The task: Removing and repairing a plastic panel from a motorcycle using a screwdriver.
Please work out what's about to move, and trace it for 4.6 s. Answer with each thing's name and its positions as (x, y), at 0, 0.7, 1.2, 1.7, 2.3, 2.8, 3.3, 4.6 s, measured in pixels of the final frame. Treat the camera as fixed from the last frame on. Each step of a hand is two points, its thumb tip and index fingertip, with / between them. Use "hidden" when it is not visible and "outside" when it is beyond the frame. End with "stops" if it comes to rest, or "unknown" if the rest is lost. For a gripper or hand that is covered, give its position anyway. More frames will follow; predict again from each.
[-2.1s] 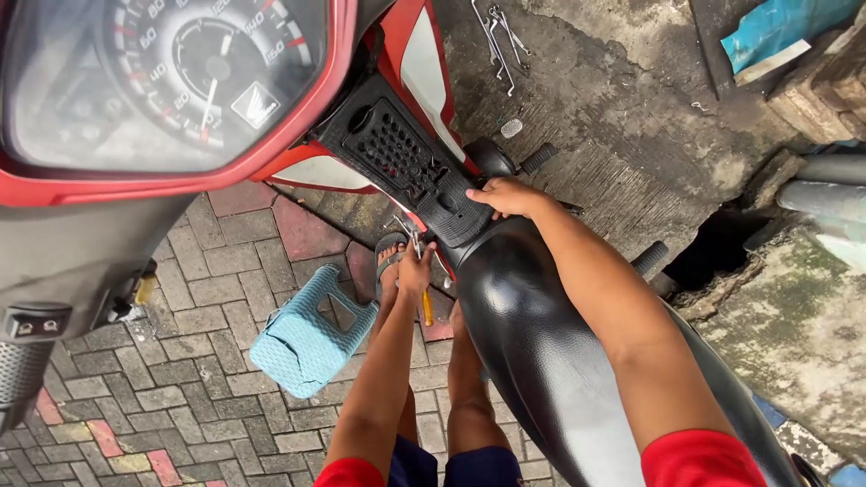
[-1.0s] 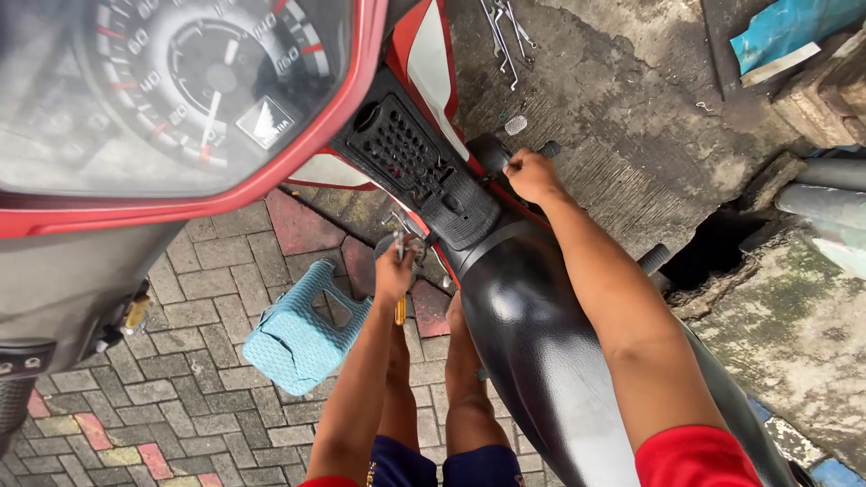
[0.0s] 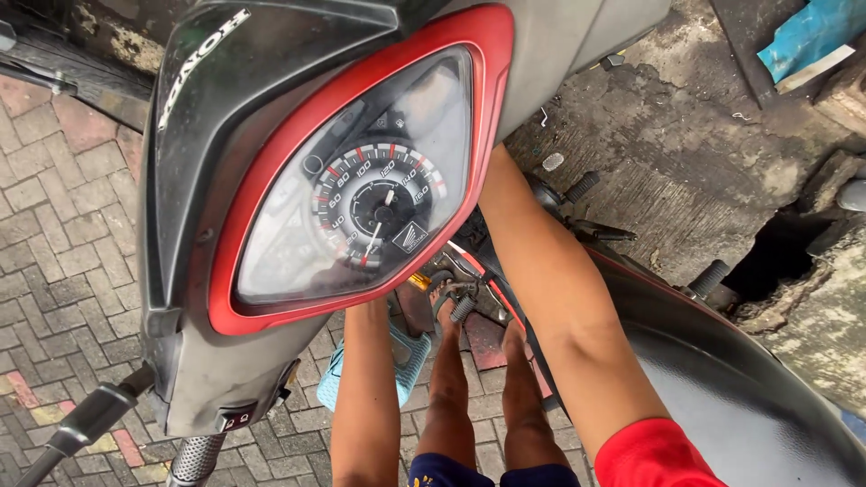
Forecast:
black perforated plastic panel: (467, 233) (485, 219) (486, 224) (481, 227) (488, 229) (487, 230) (482, 241) (386, 382)
yellow-handled screwdriver: (415, 279) (404, 278) (408, 284) (407, 285) (408, 286) (407, 291) (398, 309) (368, 478)
left hand: (358, 221)/(356, 236) (383, 232)/(375, 250) (390, 231)/(383, 245) (389, 236)/(383, 243) (379, 233)/(374, 241) (377, 237)/(372, 243) (385, 256)/(378, 261) (317, 445)/(334, 453)
right hand: (451, 91)/(446, 95) (494, 145)/(496, 165) (531, 202)/(545, 217) (530, 215)/(538, 219) (535, 214)/(542, 219) (535, 212)/(542, 216) (534, 212)/(542, 221) (451, 270)/(463, 274)

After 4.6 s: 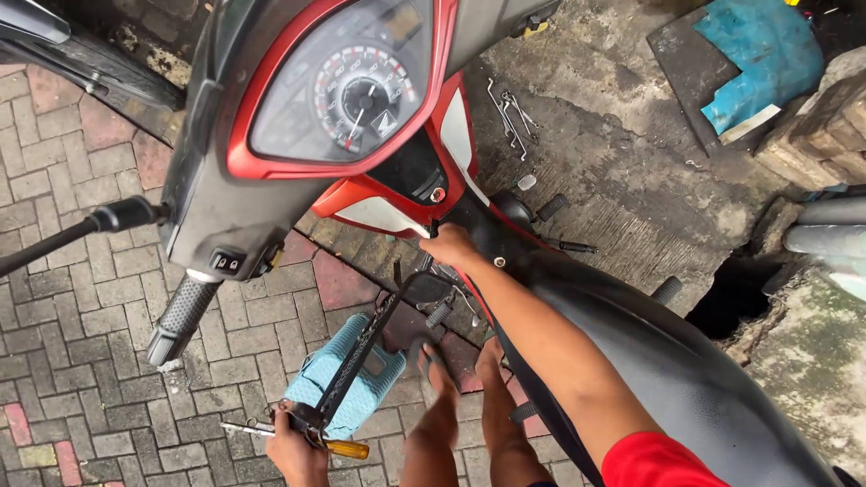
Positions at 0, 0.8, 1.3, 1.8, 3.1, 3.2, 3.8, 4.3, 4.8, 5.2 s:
black perforated plastic panel: (355, 360) (324, 466) outside outside (200, 352) (192, 337) (183, 276) (210, 226) (271, 217) (267, 243)
yellow-handled screwdriver: (325, 445) outside outside outside outside outside outside (124, 282) (230, 278) (233, 307)
small silver wrench: (257, 427) outside outside outside outside outside outside (111, 253) (215, 265) (221, 297)
left hand: (279, 406)/(295, 416) outside outside outside outside/(66, 477) outside/(44, 449) outside (112, 238)/(129, 223) (216, 252)/(218, 238) (223, 291)/(221, 272)
right hand: (424, 242)/(434, 249) (394, 443)/(407, 404) outside/(446, 454) (448, 480)/(450, 456) (260, 390)/(290, 368) (257, 368)/(290, 346) (240, 297)/(258, 282) (246, 243)/(271, 235) (309, 238)/(321, 233) (303, 262)/(318, 255)

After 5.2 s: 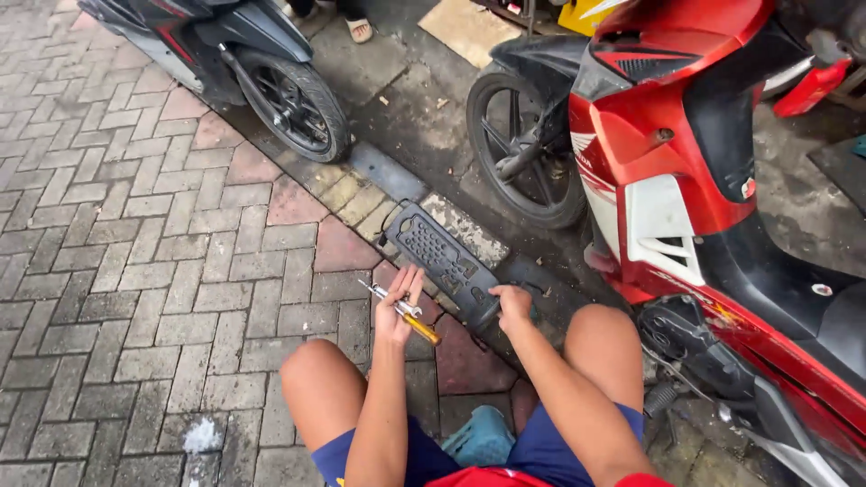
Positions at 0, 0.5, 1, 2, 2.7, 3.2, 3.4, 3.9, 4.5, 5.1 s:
black perforated plastic panel: (444, 260) (459, 258) (454, 241) (451, 258) (444, 282) (449, 275) (449, 274) (464, 260) (459, 264) (455, 259)
yellow-handled screwdriver: (407, 318) (399, 328) (395, 311) (404, 327) (394, 346) (405, 349) (405, 351) (412, 356) (417, 356) (418, 348)
small silver wrench: (396, 300) (384, 310) (386, 299) (400, 317) (390, 337) (399, 341) (399, 343) (401, 342) (399, 338) (408, 312)
left hand: (406, 290)/(406, 268) (388, 294)/(392, 276) (392, 289)/(398, 268) (401, 302)/(411, 297) (389, 318)/(395, 314) (402, 324)/(411, 323) (401, 323)/(411, 325) (402, 325)/(413, 326) (410, 330)/(419, 329) (416, 315)/(420, 318)
right hand: (486, 287)/(499, 286) (504, 293)/(519, 290) (504, 283)/(521, 279) (488, 291)/(500, 291) (475, 306)/(488, 311) (478, 301)/(488, 310) (479, 300)/(487, 309) (490, 297)/(501, 297) (490, 292)/(501, 292) (485, 287)/(496, 296)

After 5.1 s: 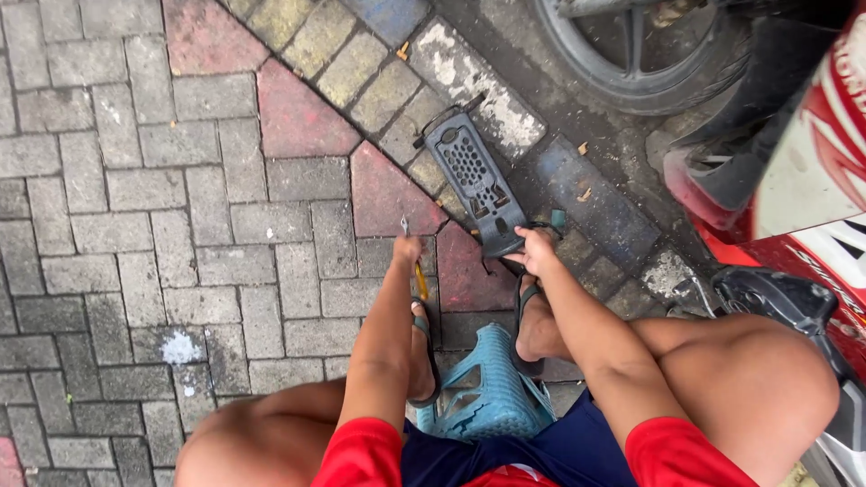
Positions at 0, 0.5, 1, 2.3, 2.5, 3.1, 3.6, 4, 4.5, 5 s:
black perforated plastic panel: (475, 181) (478, 179) (480, 179) (494, 205) (494, 205) (492, 168) (490, 163) (486, 166) (492, 160) (511, 198)
yellow-handled screwdriver: (419, 275) (433, 291) (422, 289) (497, 275) (549, 281) (555, 212) (542, 229) (535, 243) (560, 237) (602, 283)
small silver wrench: (406, 230) (429, 246) (416, 241) (454, 269) (441, 274) (419, 238) (414, 229) stops
light blue plastic stool: (487, 390) (487, 390) (487, 390) (487, 390) (487, 390) (487, 390) (487, 390) (487, 390) (483, 407) (493, 385)
left hand: (416, 235)/(421, 236) (432, 257)/(430, 258) (425, 253)/(426, 256) (458, 255)/(460, 258) (446, 272)/(449, 270) (422, 245)/(420, 246) (410, 238)/(413, 231) (415, 245)/(413, 234) (506, 379)/(491, 349) (489, 299)/(477, 298)
right hand: (515, 224)/(524, 228) (520, 229)/(527, 231) (529, 224)/(542, 228) (491, 287)/(498, 288) (544, 297)/(545, 285) (533, 218)/(546, 227) (518, 218)/(522, 236) (517, 225)/(527, 237) (529, 225)/(541, 241) (569, 268)/(581, 282)

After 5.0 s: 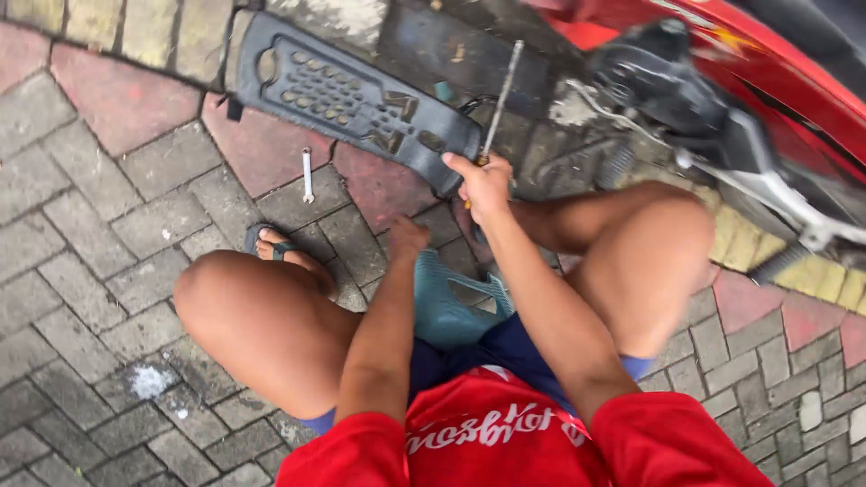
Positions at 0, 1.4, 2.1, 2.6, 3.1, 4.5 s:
black perforated plastic panel: (355, 103) (647, 171) (745, 56) (732, 41) (718, 65) (718, 93)
yellow-handled screwdriver: (483, 158) outside (824, 189) (721, 133) (721, 161) (738, 198)
light blue plastic stool: (453, 304) (479, 296) stops
left hand: (419, 225)/(411, 229) (624, 220)/(623, 166) (720, 80)/(736, 40) (749, 66)/(698, 44) (694, 55)/(663, 50) (672, 100)/(652, 91)
right hand: (446, 155)/(464, 166) outside (812, 177)/(789, 143) (712, 123)/(721, 108) (716, 150)/(723, 133) (729, 200)/(728, 183)

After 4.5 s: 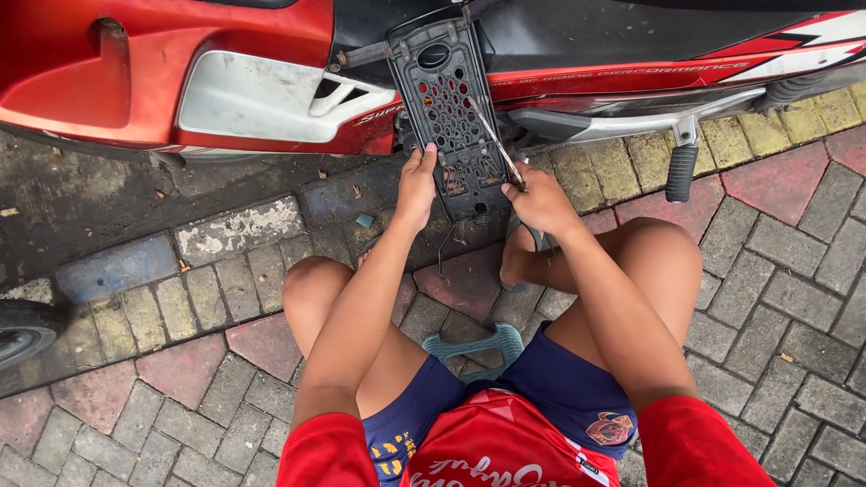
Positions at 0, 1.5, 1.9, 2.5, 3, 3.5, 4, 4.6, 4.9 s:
yellow-handled screwdriver: (517, 176) (473, 309) (514, 225) (514, 209) (535, 194) (543, 192) (527, 251) (513, 270) (512, 276)
left hand: (429, 148)/(425, 145) (463, 214)/(465, 209) (444, 170)/(447, 157) (446, 166)/(434, 152) (390, 172)/(391, 164) (405, 166)/(410, 181) (427, 195)/(422, 183) (442, 203)/(430, 188) (455, 220)/(446, 206)
right hand: (506, 185)/(506, 169) (456, 275)/(438, 264) (528, 212)/(497, 202) (525, 212)/(501, 183) (509, 210)/(513, 171) (545, 213)/(542, 172) (539, 268)/(526, 240) (523, 280)/(512, 259) (519, 287)/(509, 269)

